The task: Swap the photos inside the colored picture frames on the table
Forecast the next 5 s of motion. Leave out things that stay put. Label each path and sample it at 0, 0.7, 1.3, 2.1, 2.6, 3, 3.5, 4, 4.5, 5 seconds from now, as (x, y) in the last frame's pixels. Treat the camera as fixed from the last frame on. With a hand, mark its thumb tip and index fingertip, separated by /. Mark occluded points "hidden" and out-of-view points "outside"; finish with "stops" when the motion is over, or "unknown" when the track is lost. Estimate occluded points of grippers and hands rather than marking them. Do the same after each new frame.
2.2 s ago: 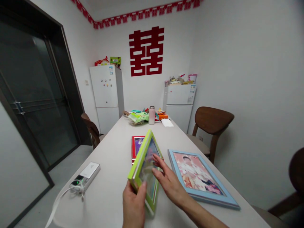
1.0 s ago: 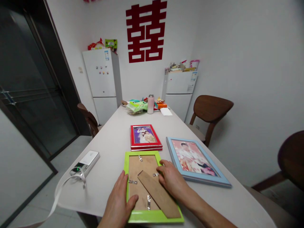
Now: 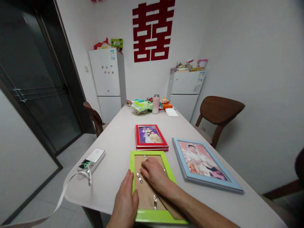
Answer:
green picture frame: (153, 184) (155, 181) (155, 176) (160, 177) (160, 177) (160, 177) (157, 177) (158, 177) (166, 177) (159, 176)
brown backing board with stand: (152, 182) (152, 182) (154, 174) (146, 171) (148, 178) (153, 178) (120, 174) (119, 178) (110, 180) (110, 180)
photo of woman in pale dress with cream back: hidden hidden hidden (169, 165) (169, 165) (169, 165) (169, 165) (161, 177) (167, 177) (127, 176)
left hand: (133, 191)/(132, 174) (135, 189)/(133, 171) (136, 182)/(135, 166) (136, 172)/(136, 169) (138, 173)/(141, 173) (136, 172)/(138, 171) (108, 173)/(109, 170) (105, 179)/(103, 169) (180, 205)/(170, 172) (116, 180)/(112, 165)
right hand: (142, 168)/(143, 170) (147, 160)/(144, 159) (156, 193)/(153, 192) (153, 178)/(148, 169) (164, 168)/(159, 158) (168, 166)/(163, 157) (163, 179)/(160, 179) (172, 167)/(168, 155) (175, 159)/(174, 143) (173, 162)/(170, 153)

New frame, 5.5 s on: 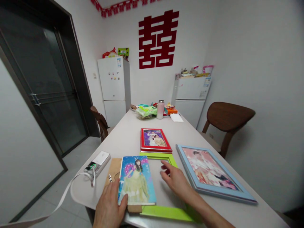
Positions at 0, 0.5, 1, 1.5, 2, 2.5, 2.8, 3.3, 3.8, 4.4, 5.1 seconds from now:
green picture frame: (163, 184) (163, 184) (163, 184) (163, 184) (163, 184) (163, 184) (163, 184) (163, 184) (163, 184) (163, 184) (171, 185)
brown backing board with stand: (115, 178) (115, 178) (115, 178) (115, 178) (115, 178) (115, 178) (121, 181) (119, 186) (128, 190) (141, 174) (168, 179)
photo of woman in pale dress with cream back: (136, 180) (142, 164) (168, 180) (165, 178) (164, 179) (163, 180) (162, 181) (164, 182) (164, 182) (164, 182) hidden
left hand: (123, 194)/(121, 179) (135, 185)/(138, 168) (147, 182)/(140, 168) (154, 203)/(151, 181) (159, 202)/(156, 183) (116, 213)/(117, 186) (108, 216)/(114, 191) (111, 213)/(115, 193) (122, 205)/(123, 186) (146, 206)/(142, 175) outside/(155, 185)
right hand: (163, 172)/(161, 161) (148, 159)/(144, 156) (172, 168)/(166, 158) unknown

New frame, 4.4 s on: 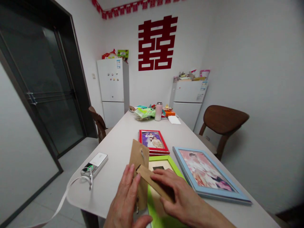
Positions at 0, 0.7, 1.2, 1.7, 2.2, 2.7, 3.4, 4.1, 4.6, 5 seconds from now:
brown backing board with stand: (140, 175) (166, 181) (164, 180) (162, 182) stops
left hand: (144, 208)/(140, 176) outside/(153, 186) (160, 226)/(155, 188) (158, 223)/(157, 193) (160, 222)/(158, 200) (158, 224)/(157, 205) (159, 222)/(158, 202) (159, 224)/(156, 191) (158, 223)/(157, 200) (158, 223)/(157, 195)
right hand: (165, 199)/(148, 177) (188, 191)/(174, 180) (176, 193)/(168, 186) (175, 198)/(167, 191) (168, 171)/(165, 171) (156, 159)/(154, 160) (154, 161)/(150, 163) (153, 156)/(153, 159) (152, 175)/(148, 177) (148, 179)/(147, 184)

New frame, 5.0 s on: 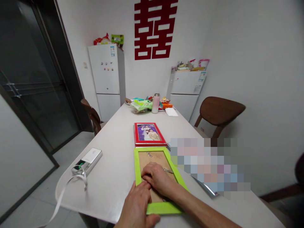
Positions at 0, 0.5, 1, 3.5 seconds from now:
green picture frame: (158, 177) (157, 177) (159, 178) (172, 146)
right hand: (144, 175)/(142, 180) (172, 171)/(168, 173) (173, 180)/(167, 180) (218, 165)/(205, 152)

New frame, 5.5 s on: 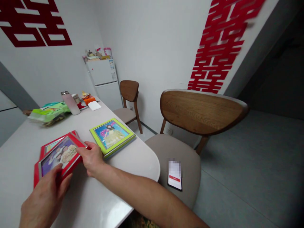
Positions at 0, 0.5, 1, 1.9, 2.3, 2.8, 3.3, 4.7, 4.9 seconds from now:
red picture frame: (59, 160) (52, 214) (57, 227) (61, 227) outside outside outside (58, 227) (72, 214)
brown backing board with stand: hidden (53, 210) (54, 227) outside outside outside outside outside outside
purple couple photo with cream back: (59, 158) hidden hidden hidden hidden hidden hidden (58, 224) (72, 213)
left hand: (73, 175)/(65, 168) outside/(13, 211) outside outside outside outside outside outside outside

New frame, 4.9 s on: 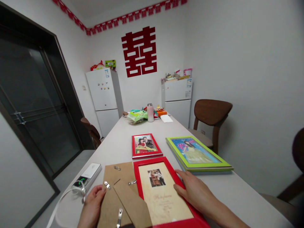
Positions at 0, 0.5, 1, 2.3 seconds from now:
brown backing board with stand: (121, 194) (120, 196) (112, 199) (112, 199)
purple couple photo with cream back: (161, 191) (165, 190) (154, 176) (133, 188)
left hand: (107, 186)/(107, 188) (107, 192)/(104, 181) (163, 201)/(163, 176) (135, 223)/(140, 190)
right hand: (178, 182)/(175, 171) (179, 178)/(175, 161) (173, 174)/(173, 156) (141, 184)/(134, 178)

